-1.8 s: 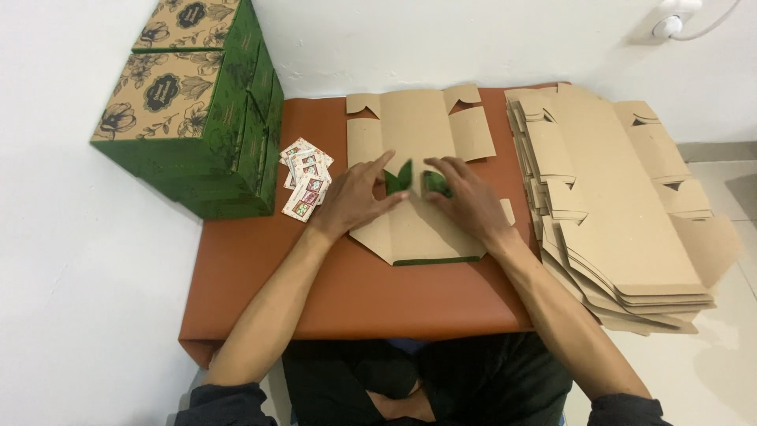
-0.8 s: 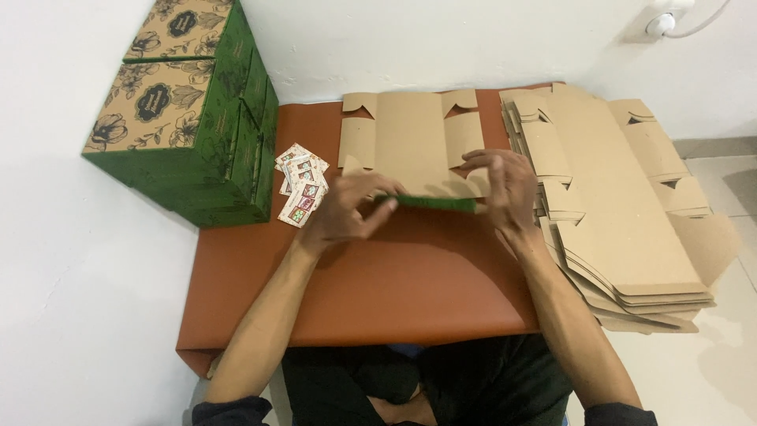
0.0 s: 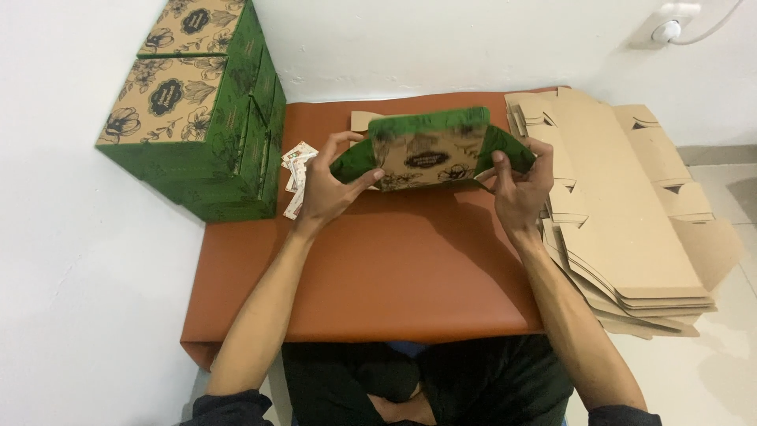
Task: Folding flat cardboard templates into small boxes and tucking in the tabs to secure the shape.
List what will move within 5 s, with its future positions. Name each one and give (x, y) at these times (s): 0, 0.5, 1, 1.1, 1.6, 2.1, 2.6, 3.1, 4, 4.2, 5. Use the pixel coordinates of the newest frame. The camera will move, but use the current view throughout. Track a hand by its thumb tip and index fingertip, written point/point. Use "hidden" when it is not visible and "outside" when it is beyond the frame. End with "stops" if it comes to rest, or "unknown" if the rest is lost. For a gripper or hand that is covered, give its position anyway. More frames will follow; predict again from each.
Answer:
green and brown cardboard box template: (428, 156) (430, 154) (424, 170) (421, 173) (416, 182) (416, 183) (416, 182) (416, 183) (417, 176) stops
left hand: (384, 173)/(363, 139) (381, 161)/(359, 139) (381, 165)/(357, 144) (379, 166)/(357, 142) (390, 195)/(358, 151) (412, 226)/(414, 192) (412, 234)/(412, 187) (399, 241)/(408, 180) (390, 196)/(373, 140) (385, 184)/(368, 124) (367, 154)/(377, 179)
right hand: (500, 150)/(512, 144) (500, 148)/(518, 139) (481, 149)/(489, 143) (459, 159)/(476, 150) (436, 188)/(450, 166) (419, 225)/(424, 186) (418, 233)/(423, 187) (429, 239)/(424, 188) (441, 191)/(466, 141) (440, 188)/(473, 133) (489, 148)/(475, 160)

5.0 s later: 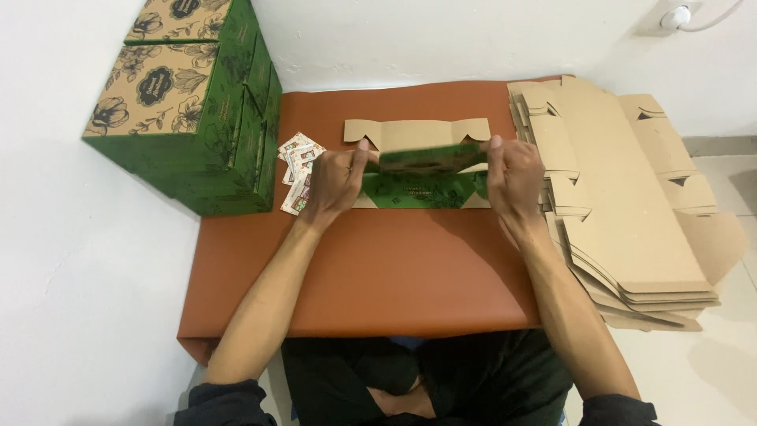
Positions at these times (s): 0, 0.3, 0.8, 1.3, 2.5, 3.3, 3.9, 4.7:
green and brown cardboard box template: (421, 166) (418, 176) (417, 178) (416, 180) (423, 195) (413, 191) (426, 230) (415, 187)
left hand: (367, 146)/(378, 171) (387, 182)/(382, 193) (403, 203)/(409, 178) (397, 195)/(403, 179) (414, 209)/(408, 194) (416, 214)/(399, 184) (390, 238)/(431, 209) (354, 160)/(348, 122)
right hand: (493, 139)/(477, 152) (451, 176)/(453, 190) (428, 196)/(423, 182) (431, 196)/(433, 179) (425, 198)/(424, 196) (449, 183)/(463, 178) (441, 186)/(441, 170) (436, 212)/(441, 179)

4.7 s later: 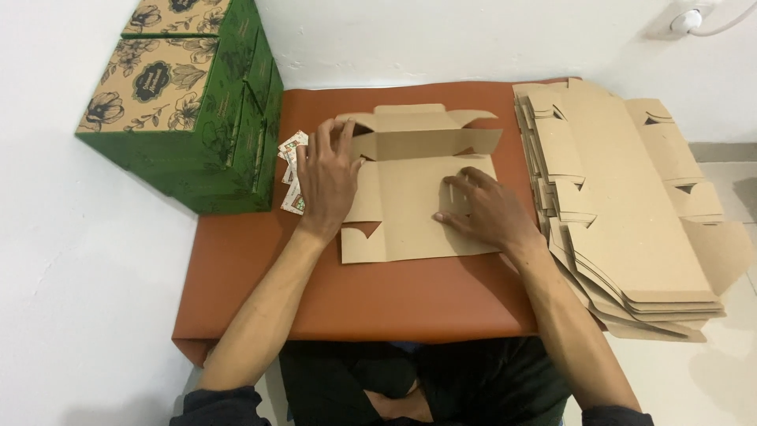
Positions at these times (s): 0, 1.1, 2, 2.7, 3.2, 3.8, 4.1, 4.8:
green and brown cardboard box template: (419, 189) (418, 173) stops
left hand: (357, 161)/(351, 121) (417, 225)/(412, 176) (422, 228)/(431, 225) (414, 209)/(418, 206) (390, 180)/(391, 190) (398, 230)/(408, 220) (388, 215)/(392, 203) (389, 249)/(385, 198)
right hand: (440, 215)/(445, 181) (492, 152)/(473, 163) (464, 230)/(460, 211) (470, 238)/(449, 219) (452, 229)/(445, 224) (425, 237)/(437, 223) stops

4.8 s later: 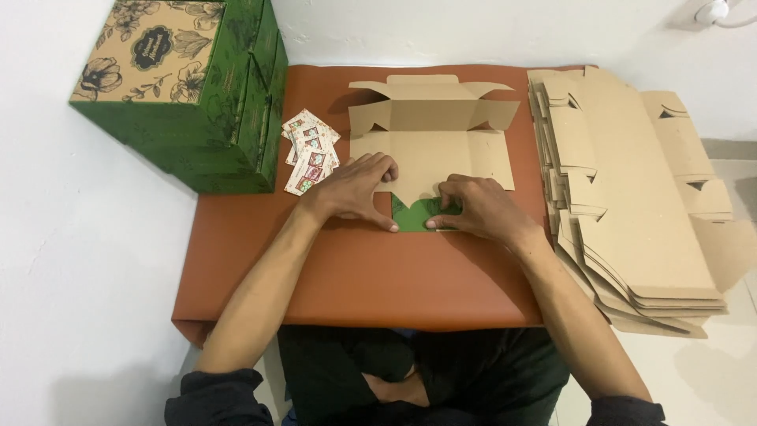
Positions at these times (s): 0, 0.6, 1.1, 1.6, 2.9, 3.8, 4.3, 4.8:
green and brown cardboard box template: (431, 156) (432, 157) (432, 156) (431, 155) (439, 146) (436, 142) (441, 145) (433, 155)
left hand: (396, 236)/(393, 183) (407, 232)/(431, 178) (403, 210)/(405, 204) (413, 244)/(423, 195) (433, 195)/(438, 145) (429, 193)/(433, 158) (439, 196)/(436, 195) (433, 219)/(436, 204)
right hand: (430, 227)/(449, 212) (428, 223)/(439, 204) (452, 200)/(480, 212) (466, 228)/(474, 194) (446, 170)/(443, 139) (426, 186)/(438, 148) (519, 128)/(504, 163) (505, 143)/(504, 160)

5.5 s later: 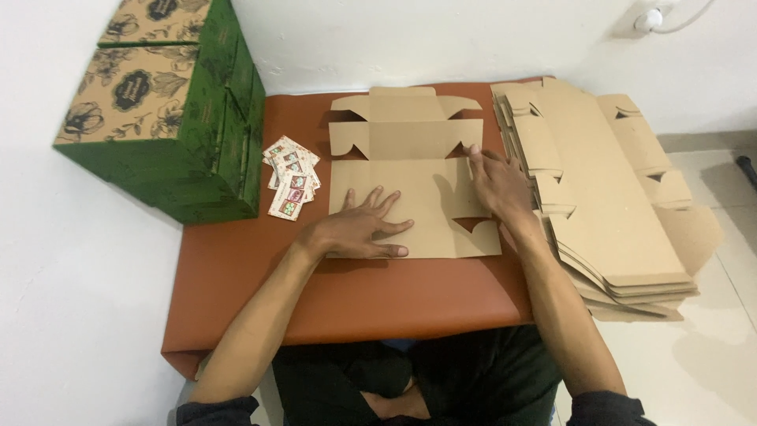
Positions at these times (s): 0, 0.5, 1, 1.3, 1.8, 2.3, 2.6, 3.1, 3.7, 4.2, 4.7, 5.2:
left hand: (410, 256)/(412, 228) (410, 258)/(412, 228) (405, 217)/(420, 181) (408, 220)/(416, 203) (410, 223)/(415, 203) (399, 202)/(404, 192) (360, 174)/(355, 157) (355, 157)/(360, 147) (392, 203)/(390, 186) (371, 194)/(373, 174) (378, 201)/(375, 177) (382, 218)/(374, 177)
right hand: (472, 142)/(467, 158) (490, 134)/(476, 126) (438, 191)/(426, 179) (444, 201)/(439, 174) (448, 211)/(447, 185) (447, 223)/(440, 182) (423, 190)/(421, 179) (424, 197)/(423, 182) (421, 200)/(402, 197) (406, 213)/(401, 196) stops

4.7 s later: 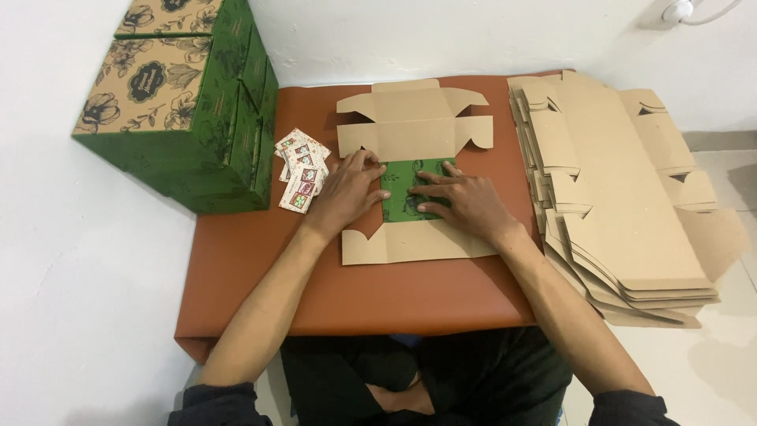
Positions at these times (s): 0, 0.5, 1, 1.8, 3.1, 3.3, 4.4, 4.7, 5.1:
green and brown cardboard box template: (416, 175) (416, 175) (417, 172) (395, 154) (459, 155) (478, 152) (467, 157) (470, 157) (459, 154)
left hand: (387, 195)/(385, 171) (390, 212)/(383, 171) (375, 203)/(387, 155) (326, 147)/(327, 127) (354, 160)/(342, 110) (378, 180)/(386, 157) (365, 229)/(389, 188) (385, 236)/(400, 190) (394, 190)/(397, 183)
right hand: (415, 207)/(410, 191) (414, 208)/(409, 190) (464, 159)/(477, 134) (514, 127)/(516, 109) (604, 143)/(579, 142) (618, 152)/(617, 154) (478, 260)/(444, 200) (464, 200)/(459, 197) (429, 188)/(426, 183)

